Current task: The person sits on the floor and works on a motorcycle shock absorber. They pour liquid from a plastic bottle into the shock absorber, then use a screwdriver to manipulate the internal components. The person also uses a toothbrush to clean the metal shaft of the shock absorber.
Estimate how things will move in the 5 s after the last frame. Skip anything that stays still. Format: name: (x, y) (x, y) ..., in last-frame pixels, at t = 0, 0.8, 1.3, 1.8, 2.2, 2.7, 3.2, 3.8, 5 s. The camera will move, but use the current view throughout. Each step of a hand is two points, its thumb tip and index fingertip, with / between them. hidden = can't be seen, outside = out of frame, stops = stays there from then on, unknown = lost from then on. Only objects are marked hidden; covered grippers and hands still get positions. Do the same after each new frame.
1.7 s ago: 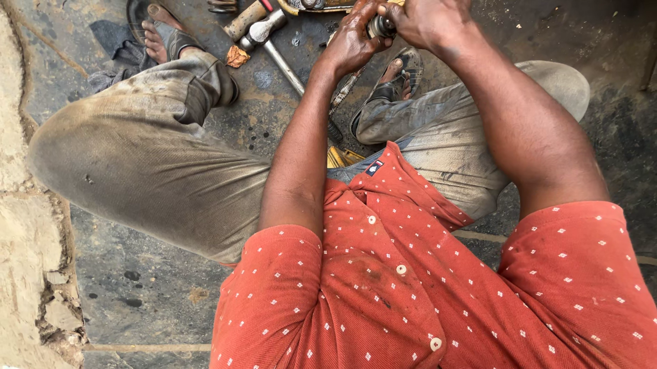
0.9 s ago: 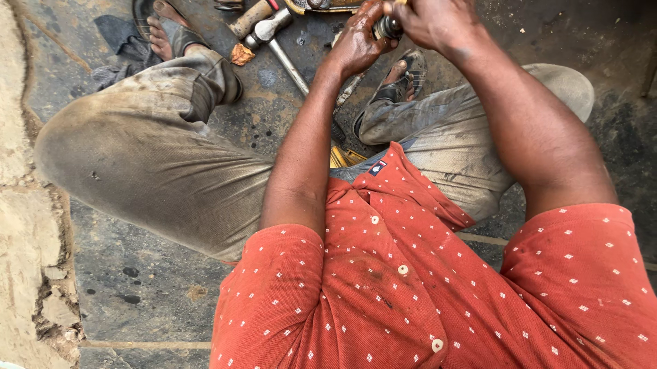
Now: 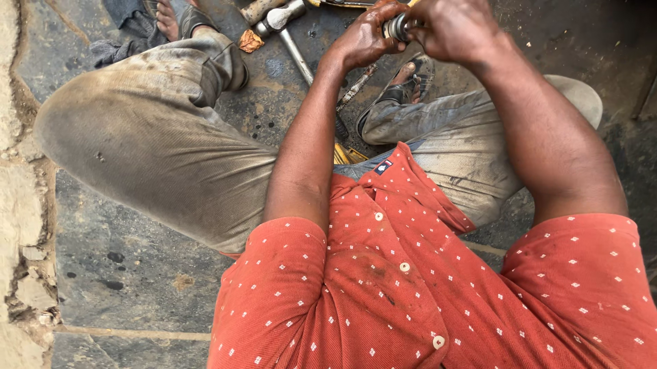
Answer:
left hand: (407, 50)/(412, 11) (403, 52)/(408, 12) (403, 55)/(407, 14) (398, 57)/(403, 17) (397, 54)/(401, 17) (396, 57)/(398, 15) (400, 54)/(402, 13) (399, 54)/(402, 15) (402, 49)/(400, 12)
right hand: (412, 35)/(416, 22) (426, 33)/(397, 14) (419, 35)/(420, 28) (403, 34)/(423, 29) (397, 34)/(419, 29) (404, 44)/(402, 10) (403, 33)/(409, 21) (415, 28)/(417, 21) (408, 14)/(413, 14)

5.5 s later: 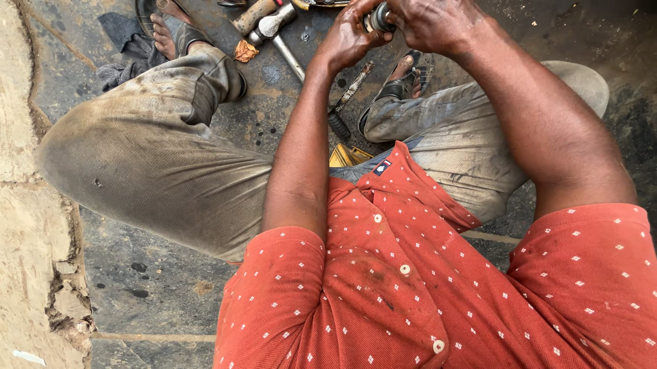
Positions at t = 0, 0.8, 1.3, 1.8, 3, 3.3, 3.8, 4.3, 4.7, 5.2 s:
shock absorber damper with metal shaft: (371, 22) (365, 30) (370, 25) (369, 26) (363, 46) (358, 35) (364, 38) (358, 38) (352, 31) (352, 28)
long cream coil spring: (374, 19) (342, 37) (345, 35) (342, 35) (340, 50) (338, 38) stops
left hand: (392, 39)/outside (397, 40)/(395, 4) (402, 38)/outside (398, 39)/outside (413, 45)/(404, 14) (407, 35)/(407, 0) (394, 37)/(409, 11) (403, 32)/(412, 3) (401, 14)/outside (408, 10)/outside
right hand: (399, 16)/(400, 11) (392, 19)/(411, 22) (392, 24)/(394, 8) (391, 17)/(400, 6) (426, 35)/(439, 25) (427, 38)/(437, 27) (431, 30)/(442, 24) (441, 4)/(449, 5) outside outside

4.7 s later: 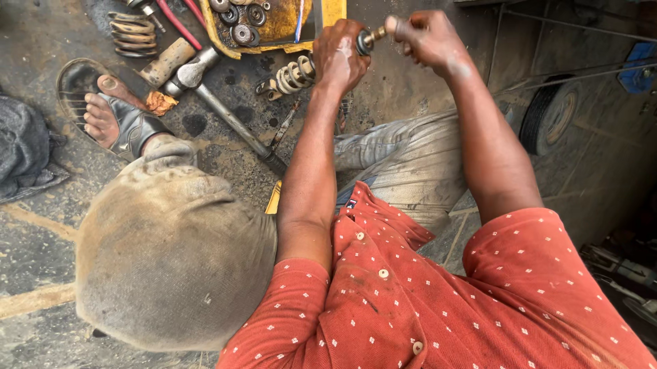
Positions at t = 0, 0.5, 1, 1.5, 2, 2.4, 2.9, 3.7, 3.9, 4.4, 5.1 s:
shock absorber damper with metal shaft: (323, 65) (324, 62) (324, 70) (326, 81) (324, 79) (330, 80) (323, 75) (322, 72) (324, 71) (320, 74) (321, 81)
long cream coil spring: (303, 73) (305, 70) (293, 80) (312, 83) (310, 83) (317, 82) (310, 79) (306, 80) (307, 80) (302, 82) (301, 87)
left hand: (361, 52)/(360, 29) (366, 49)/(362, 23) (363, 81)/(364, 54) (368, 72)/(374, 54) (365, 73)/(376, 67) (381, 73)/(379, 54) (371, 64)/(371, 44) (369, 55)/(364, 40) (370, 59)/(364, 41) (371, 64)/(362, 42) (367, 78)/(363, 56)
right hand: (388, 30)/(399, 43) (375, 19)/(382, 34) (369, 57)/(376, 52) (386, 78)/(402, 73) (393, 56)/(401, 58) (389, 76)/(403, 72) (380, 51)/(396, 52) (374, 46)/(376, 37) (377, 48)/(373, 31) (385, 53)/(371, 45) (381, 38)/(380, 42)

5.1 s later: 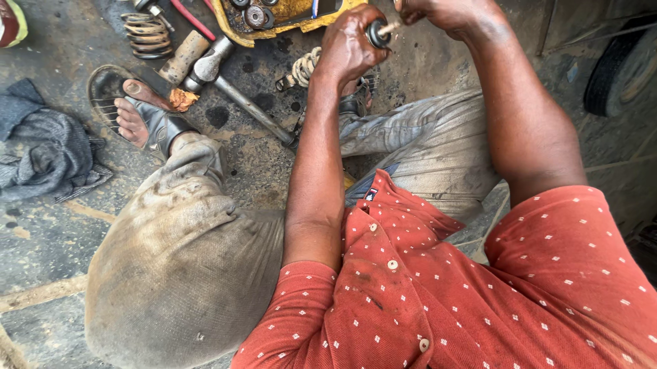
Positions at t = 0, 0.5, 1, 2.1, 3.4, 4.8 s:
long cream coil spring: (310, 67) (311, 65) (307, 67) (358, 39) (357, 39) hidden
left hand: (385, 52)/(381, 26) (391, 52)/(370, 7) (373, 58)/outside (368, 67)/(362, 9) (370, 67)/(367, 12) (348, 21)/(347, 57)
right hand: (402, 2)/(401, 7) (370, 50)/(378, 15) (374, 51)/(372, 15) (365, 53)/(370, 20) (376, 69)/(370, 17) outside

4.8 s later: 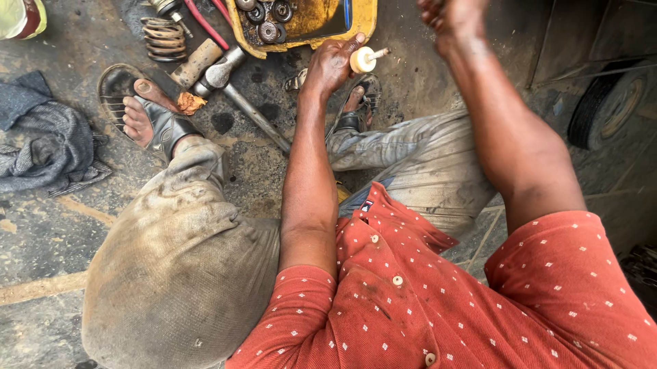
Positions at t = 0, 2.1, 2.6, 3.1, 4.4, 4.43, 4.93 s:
shock absorber damper with metal shaft: (335, 68) hidden (303, 28) (293, 40) (277, 39) (277, 34) (270, 29)
long cream coil spring: hidden (351, 21) (351, 21) (351, 21) (320, 21) (320, 18) hidden
yellowish rubber bump stop: (362, 59) (376, 58) hidden hidden hidden hidden hidden
right hand: outside (365, 81)/(361, 44) (356, 93)/(343, 75) (356, 87)/(364, 112) (380, 45)/outside (382, 44)/outside (356, 27)/outside

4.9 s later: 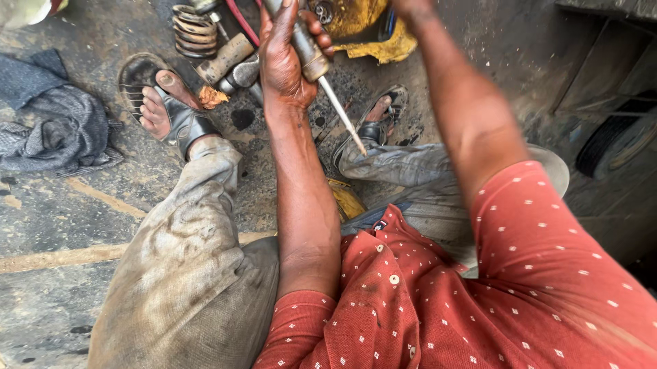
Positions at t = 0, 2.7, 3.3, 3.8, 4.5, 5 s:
shock absorber damper with metal shaft: (306, 51) (333, 46) (355, 67) (352, 65) (351, 53) (362, 56)
blue toothbrush: hidden hidden (392, 89) (399, 67) (379, 90) (387, 85)
left hand: (289, 2)/outside (304, 6)/outside (335, 16)/(368, 8) (347, 27)/(360, 4) (324, 6)/(354, 4) (354, 10)/outside

